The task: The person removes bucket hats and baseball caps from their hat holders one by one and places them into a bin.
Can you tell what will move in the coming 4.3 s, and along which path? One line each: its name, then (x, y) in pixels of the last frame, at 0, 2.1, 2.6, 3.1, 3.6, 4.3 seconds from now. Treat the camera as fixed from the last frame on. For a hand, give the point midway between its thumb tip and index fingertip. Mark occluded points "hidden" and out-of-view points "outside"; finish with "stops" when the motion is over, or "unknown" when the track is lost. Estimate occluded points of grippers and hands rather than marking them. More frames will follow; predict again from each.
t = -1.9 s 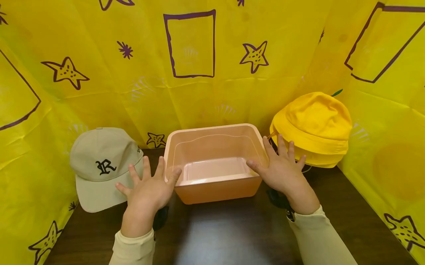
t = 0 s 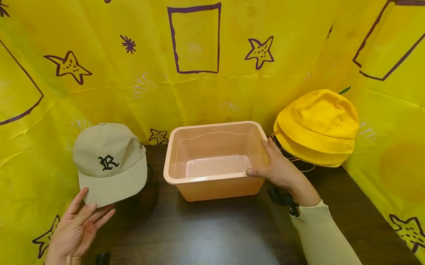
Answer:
beige baseball cap with R logo: (110, 163) (97, 153) (119, 144) (141, 136) (161, 129) (220, 146)
left hand: (85, 196) (57, 193) unknown

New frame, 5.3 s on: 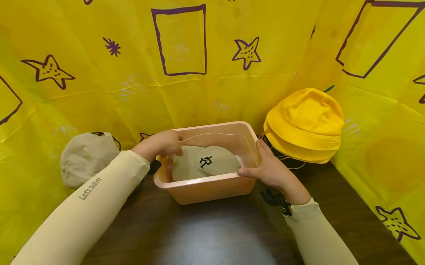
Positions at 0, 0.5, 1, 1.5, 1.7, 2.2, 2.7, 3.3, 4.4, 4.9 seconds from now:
beige baseball cap with R logo: (206, 162) (223, 163) (227, 160) (227, 160) (227, 163) (227, 167) (226, 168) (215, 173) stops
left hand: (182, 148) (215, 173) (227, 180) (231, 185) (233, 188) (235, 186) (237, 187) (236, 177) (22, 153) (68, 167)

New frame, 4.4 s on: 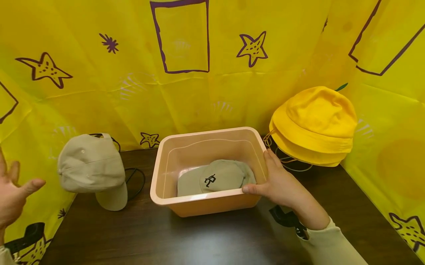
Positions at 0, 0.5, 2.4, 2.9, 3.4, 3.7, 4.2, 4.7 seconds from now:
beige baseball cap with black lettering: (94, 168) (94, 168) hidden hidden (85, 100) (167, 121) (194, 145) (209, 163)
left hand: (15, 158) (65, 171) unknown

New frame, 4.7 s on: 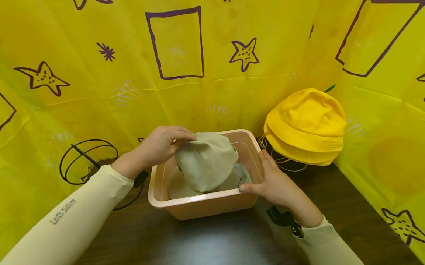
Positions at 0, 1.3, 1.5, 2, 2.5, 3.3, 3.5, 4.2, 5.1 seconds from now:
beige baseball cap with black lettering: (205, 163) (225, 175) (226, 175) (229, 173) (227, 173) (225, 174) (224, 174) (225, 174) (213, 179)
left hand: (188, 141) (220, 182) (225, 188) (236, 190) (238, 191) (241, 192) (241, 192) (242, 192) (213, 152)

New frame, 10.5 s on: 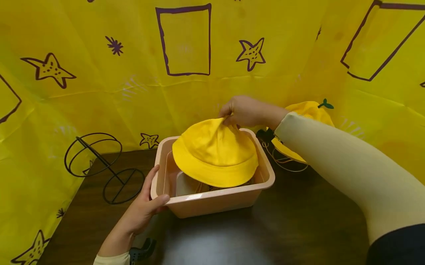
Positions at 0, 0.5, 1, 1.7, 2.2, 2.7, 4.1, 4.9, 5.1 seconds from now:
yellow bucket hat with green sprout: (215, 152) (210, 160) (208, 171) (200, 178) (200, 178) (198, 177) (210, 178) stops
yellow bucket hat with green sprout: (305, 121) (305, 121) (305, 121) (305, 121) (305, 121) (305, 121) (305, 121) (305, 121) (299, 129)
right hand: (217, 125) (213, 133) (205, 159) (190, 191) (189, 193) (188, 192) (197, 163) (297, 106) (304, 111)

